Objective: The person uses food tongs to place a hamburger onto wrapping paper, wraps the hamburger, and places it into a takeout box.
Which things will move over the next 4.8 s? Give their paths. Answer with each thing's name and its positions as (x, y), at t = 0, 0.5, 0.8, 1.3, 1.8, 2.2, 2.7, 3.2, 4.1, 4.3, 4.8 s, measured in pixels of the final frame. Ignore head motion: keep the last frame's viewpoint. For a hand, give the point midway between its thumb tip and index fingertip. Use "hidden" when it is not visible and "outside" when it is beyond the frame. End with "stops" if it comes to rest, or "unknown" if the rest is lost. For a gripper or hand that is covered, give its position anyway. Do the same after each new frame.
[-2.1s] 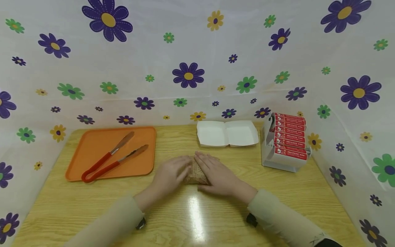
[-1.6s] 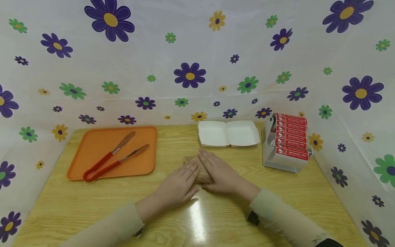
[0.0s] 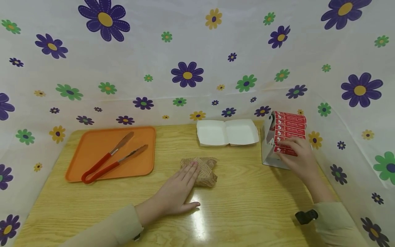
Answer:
red sticker label: (286, 151) (287, 150) (286, 150) (286, 150) (292, 152) (234, 156) (202, 157) (197, 160) stops
right hand: (277, 149) (278, 148) (276, 145) (278, 148) (280, 147) (230, 150) (196, 152) (190, 155) (196, 151) (201, 154) (202, 165)

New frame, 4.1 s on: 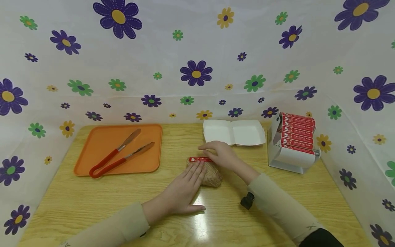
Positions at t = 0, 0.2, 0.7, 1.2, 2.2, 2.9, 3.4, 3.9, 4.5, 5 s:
hamburger wrapped in brown paper: (206, 172) (206, 172) (204, 172) (201, 171) (192, 174) (191, 173) (191, 174) (186, 175) stops
red sticker label: (201, 160) (201, 160) (200, 160) (200, 160) (194, 163) (194, 163) (193, 162) (188, 162) stops
white and red clamshell takeout box: (234, 133) (234, 133) (234, 133) (234, 133) (234, 133) (231, 135) (231, 146) (228, 152) (221, 156) (222, 155)
right hand: (202, 150) (207, 153) (208, 164) (204, 165) (214, 145) (223, 151) (238, 166) (243, 172) (241, 171) (237, 165)

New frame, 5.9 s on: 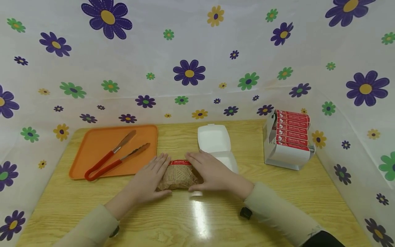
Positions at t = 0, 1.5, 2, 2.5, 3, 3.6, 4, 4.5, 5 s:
hamburger wrapped in brown paper: (179, 174) (194, 164) (218, 163) (218, 165) (218, 166) (218, 166) (217, 167) (218, 167) (219, 169)
red sticker label: (180, 163) (196, 151) (220, 151) (219, 156) stops
left hand: (174, 173) (190, 162) (211, 162) (213, 167) (210, 166) (212, 168) (210, 166) (212, 166) (208, 156)
right hand: (188, 170) (204, 161) (226, 160) (225, 166) (233, 163) (231, 165) (230, 165) (231, 165) (235, 153)

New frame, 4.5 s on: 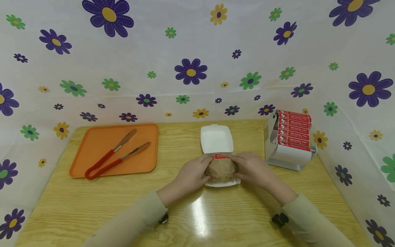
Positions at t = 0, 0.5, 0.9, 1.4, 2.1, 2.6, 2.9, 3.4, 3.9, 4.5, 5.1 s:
white and red clamshell takeout box: (219, 154) (219, 154) (219, 154) (219, 154) (221, 154) (222, 158) (223, 164) (222, 169) stops
left hand: (213, 166) (209, 155) (203, 145) (203, 143) (204, 139) (206, 142) (207, 150) (205, 163) (210, 175) (215, 173) (216, 176)
right hand: (232, 164) (236, 153) (235, 141) (233, 140) (237, 136) (240, 140) (241, 150) (240, 162) (238, 170) (235, 177) (234, 179)

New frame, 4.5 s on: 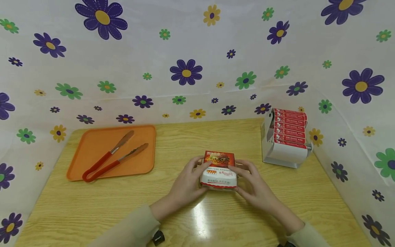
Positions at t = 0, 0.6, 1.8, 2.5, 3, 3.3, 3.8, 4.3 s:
white and red clamshell takeout box: (219, 170) (221, 171) (216, 167) (214, 163) (215, 164) (214, 164) stops
left hand: (212, 173) (213, 176) (214, 167) (214, 162) (214, 163) (214, 163) (211, 164) (207, 173)
right hand: (232, 176) (232, 178) (229, 161) (215, 157) (214, 157) (217, 156) (215, 159) (216, 170)

